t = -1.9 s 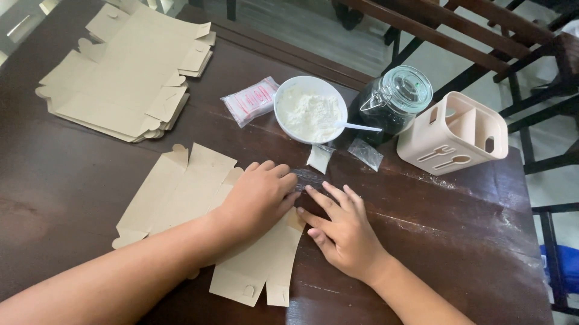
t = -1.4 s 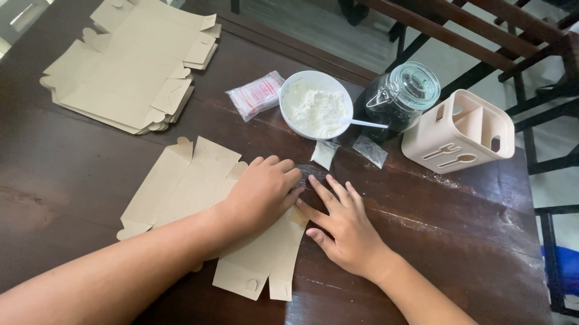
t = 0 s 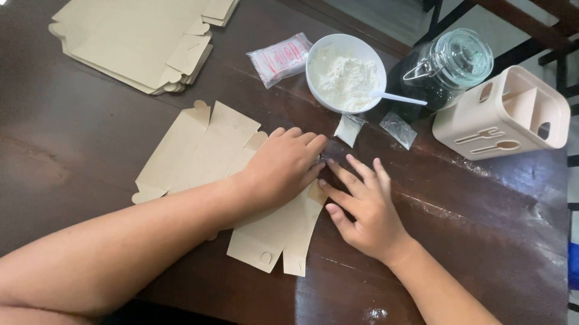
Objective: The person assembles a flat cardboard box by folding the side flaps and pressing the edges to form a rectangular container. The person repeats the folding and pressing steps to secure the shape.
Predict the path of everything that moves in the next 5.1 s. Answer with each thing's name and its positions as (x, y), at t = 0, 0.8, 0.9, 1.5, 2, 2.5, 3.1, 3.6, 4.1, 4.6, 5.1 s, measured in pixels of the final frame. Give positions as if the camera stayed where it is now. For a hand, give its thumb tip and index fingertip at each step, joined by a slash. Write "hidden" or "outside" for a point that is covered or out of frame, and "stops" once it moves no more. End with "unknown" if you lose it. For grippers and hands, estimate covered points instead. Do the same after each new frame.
right hand: (328, 206)/(319, 185) (332, 202)/(324, 192) (330, 202)/(325, 192) (327, 202)/(320, 186) (324, 208)/(317, 188) (320, 211)/(314, 185) (323, 209)/(316, 187) (331, 203)/(324, 189) (336, 202)/(328, 196) (329, 205)/(321, 188) (324, 208)/(320, 191)

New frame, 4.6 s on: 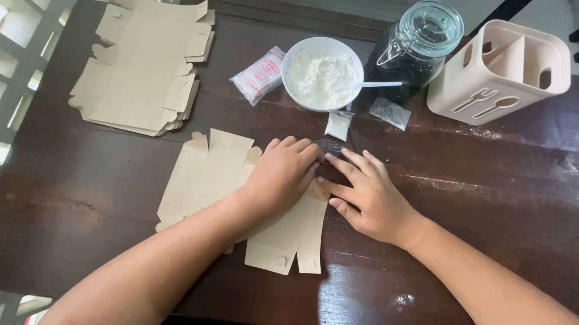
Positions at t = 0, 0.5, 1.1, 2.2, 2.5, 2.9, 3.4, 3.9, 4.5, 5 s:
right hand: (331, 201)/(322, 186) (328, 205)/(323, 190) (328, 206)/(322, 189) (333, 203)/(326, 190) (328, 205)/(320, 186) (332, 214)/(319, 182) (340, 214)/(330, 186) (330, 214)/(324, 186) (323, 214)/(315, 181) (325, 214)/(317, 179)

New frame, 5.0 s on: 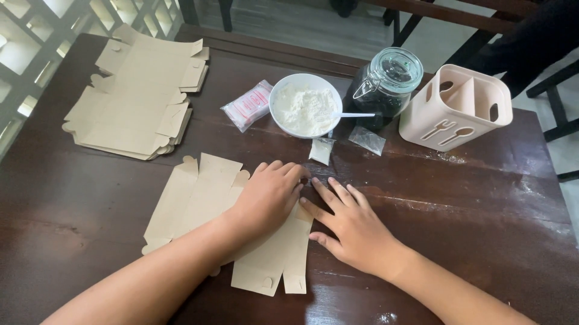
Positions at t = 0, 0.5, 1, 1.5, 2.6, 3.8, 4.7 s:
left hand: (300, 183)/(304, 180) (308, 195)/(304, 180) (308, 198)/(303, 182) (307, 198)/(300, 185) (310, 203)/(305, 200) stops
right hand: (311, 236)/(303, 202) (325, 240)/(320, 206) (291, 297)/(282, 294) (287, 305)/(282, 289) (292, 288)/(289, 267) (317, 300)/(300, 273) (303, 314)/(286, 271)

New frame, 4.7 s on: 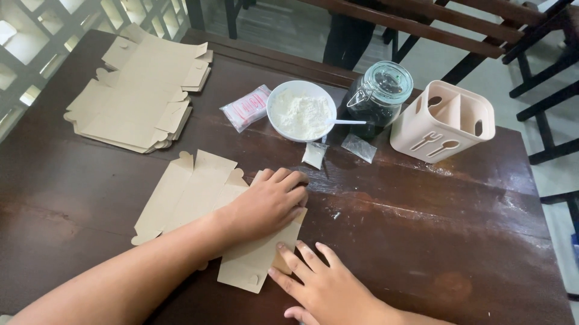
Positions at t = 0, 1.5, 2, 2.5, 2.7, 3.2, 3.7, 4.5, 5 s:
left hand: (303, 205)/(298, 202) (302, 206)/(302, 181) stops
right hand: (288, 315)/(274, 271) (289, 304)/(269, 269) (290, 301)/(269, 269) (293, 294)/(283, 275) (289, 297)/(272, 271) (293, 294)/(284, 277) (289, 297)/(273, 272) (290, 291)/(281, 277) (288, 289)/(275, 277)

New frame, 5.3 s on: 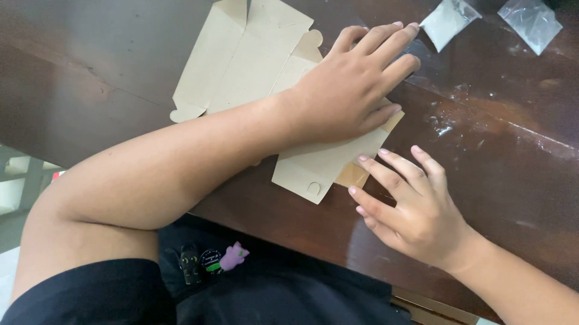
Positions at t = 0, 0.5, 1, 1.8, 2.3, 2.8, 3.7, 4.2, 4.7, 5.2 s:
right hand: (365, 205)/(356, 195) (357, 211)/(348, 193) (354, 212)/(334, 187) (365, 206)/(361, 199) (366, 207)/(358, 194) (371, 206)/(364, 197) (364, 206)/(348, 191) (371, 215)/(359, 193) (357, 214)/(340, 184) (363, 216)/(346, 188)

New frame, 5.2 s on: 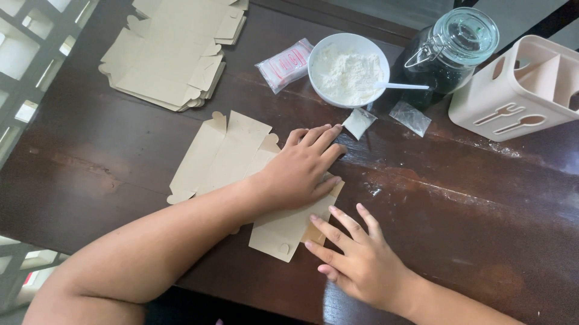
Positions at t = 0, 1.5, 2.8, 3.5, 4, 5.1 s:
right hand: (321, 267)/(308, 246) (316, 273)/(302, 242) (317, 275)/(303, 245) (326, 266)/(320, 247) (325, 266)/(315, 252) (321, 265)/(314, 251)

